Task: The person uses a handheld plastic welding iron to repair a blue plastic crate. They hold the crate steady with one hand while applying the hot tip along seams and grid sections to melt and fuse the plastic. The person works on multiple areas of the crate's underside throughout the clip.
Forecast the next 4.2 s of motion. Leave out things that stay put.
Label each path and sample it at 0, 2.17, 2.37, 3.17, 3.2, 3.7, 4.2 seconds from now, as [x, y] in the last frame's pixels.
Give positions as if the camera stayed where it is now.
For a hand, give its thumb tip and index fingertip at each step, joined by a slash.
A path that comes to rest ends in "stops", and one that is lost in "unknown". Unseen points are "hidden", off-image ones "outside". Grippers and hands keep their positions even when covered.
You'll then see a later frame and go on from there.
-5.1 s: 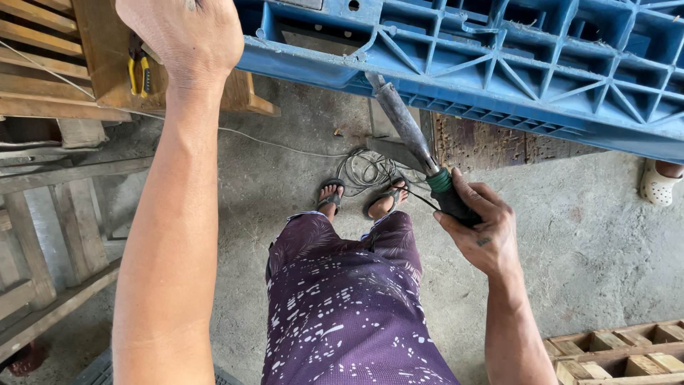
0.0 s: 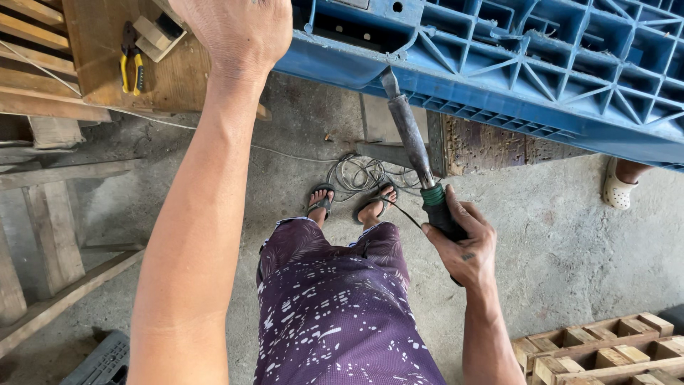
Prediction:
plastic welding iron with green and black handle: [425, 176] [433, 174] [433, 176] [463, 183] [469, 182] [472, 123] [463, 128]
right hand: [425, 229]/[447, 188] [431, 224]/[453, 184] [430, 225]/[452, 183] [472, 234]/[489, 193] [482, 234]/[496, 193] [523, 173]/[495, 136] [521, 183]/[490, 146]

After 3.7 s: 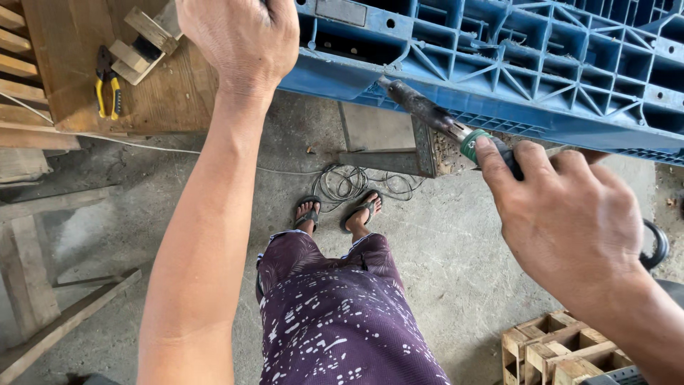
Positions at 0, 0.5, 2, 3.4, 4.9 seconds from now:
plastic welding iron with green and black handle: [462, 134] [454, 139] [486, 221] [430, 250] [452, 232]
left hand: outside/[263, 9] outside/[277, 13] outside [423, 305]/[416, 282] [299, 43]/[309, 1]
right hand: [515, 179]/[485, 144] [515, 190]/[482, 155] [503, 283]/[520, 228] [390, 309]/[422, 296] [456, 280]/[500, 282]

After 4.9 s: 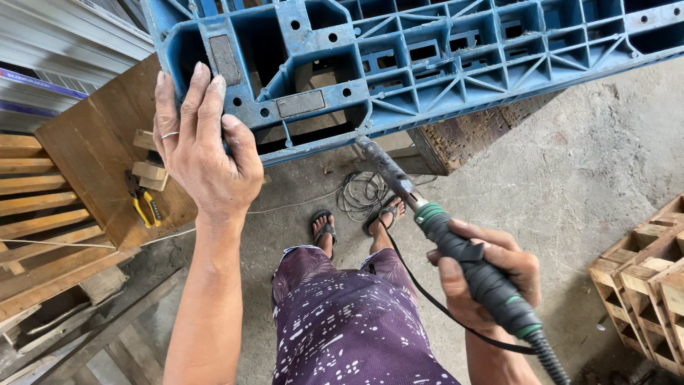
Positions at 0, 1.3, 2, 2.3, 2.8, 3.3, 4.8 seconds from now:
plastic welding iron with green and black handle: [427, 216] [442, 191] [425, 216] [416, 221] [435, 220] [415, 225] [440, 221]
left hand: [226, 115]/[219, 78] [225, 115]/[220, 77] [223, 113]/[221, 78] [222, 111]/[221, 76] [221, 109]/[219, 73] [221, 107]/[221, 72] [223, 101]/[224, 68]
right hand: [447, 259]/[488, 247] [469, 224]/[509, 210] [441, 255]/[480, 248] [425, 262]/[466, 259] [450, 266]/[494, 259] [423, 271]/[464, 267] [483, 253]/[496, 254]

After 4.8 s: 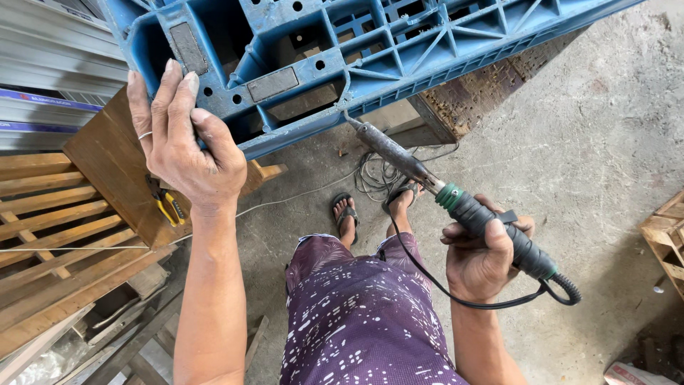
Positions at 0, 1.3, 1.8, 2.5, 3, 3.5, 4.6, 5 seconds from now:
plastic welding iron with green and black handle: [447, 195] [422, 212] [412, 205] [407, 196] [406, 185] [420, 169] [426, 156] [433, 166]
left hand: [197, 109]/[193, 75] [195, 109]/[192, 74] [191, 108]/[188, 74] [184, 110]/[180, 76] stops
right hand: [496, 224]/[512, 222] [448, 256]/[479, 241] [417, 253]/[449, 245] [409, 246]/[447, 233] [411, 233]/[445, 219] [434, 208]/[468, 192] [441, 194]/[475, 173] [449, 204]/[490, 184]

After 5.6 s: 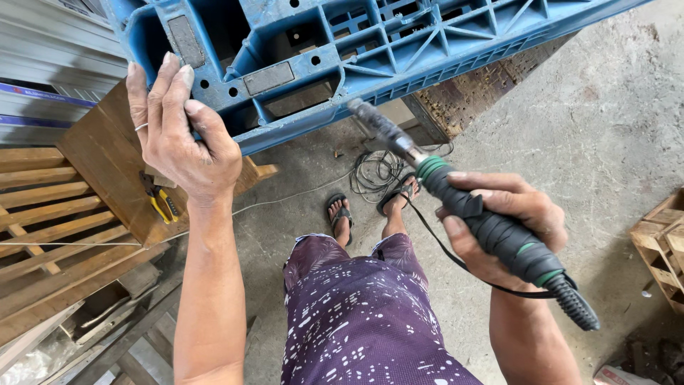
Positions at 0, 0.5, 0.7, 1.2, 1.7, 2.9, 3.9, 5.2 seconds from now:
plastic welding iron with green and black handle: [434, 172] [433, 190] [446, 195] [423, 197] [412, 199] [450, 172] [455, 212] [598, 246]
left hand: [192, 103]/[189, 70] [190, 102]/[188, 69] [191, 102]/[188, 69] [191, 101]/[188, 65] [188, 98]/[187, 65] [233, 94]/[229, 53] [218, 86]/[183, 46] [250, 127]/[232, 109]
right hand: [450, 211]/[490, 195] [448, 236]/[489, 223] [460, 243]/[499, 228] [430, 245]/[465, 235] [414, 244]/[445, 234] [456, 211]/[497, 198] [472, 250]/[507, 238] [602, 272]/[618, 266]

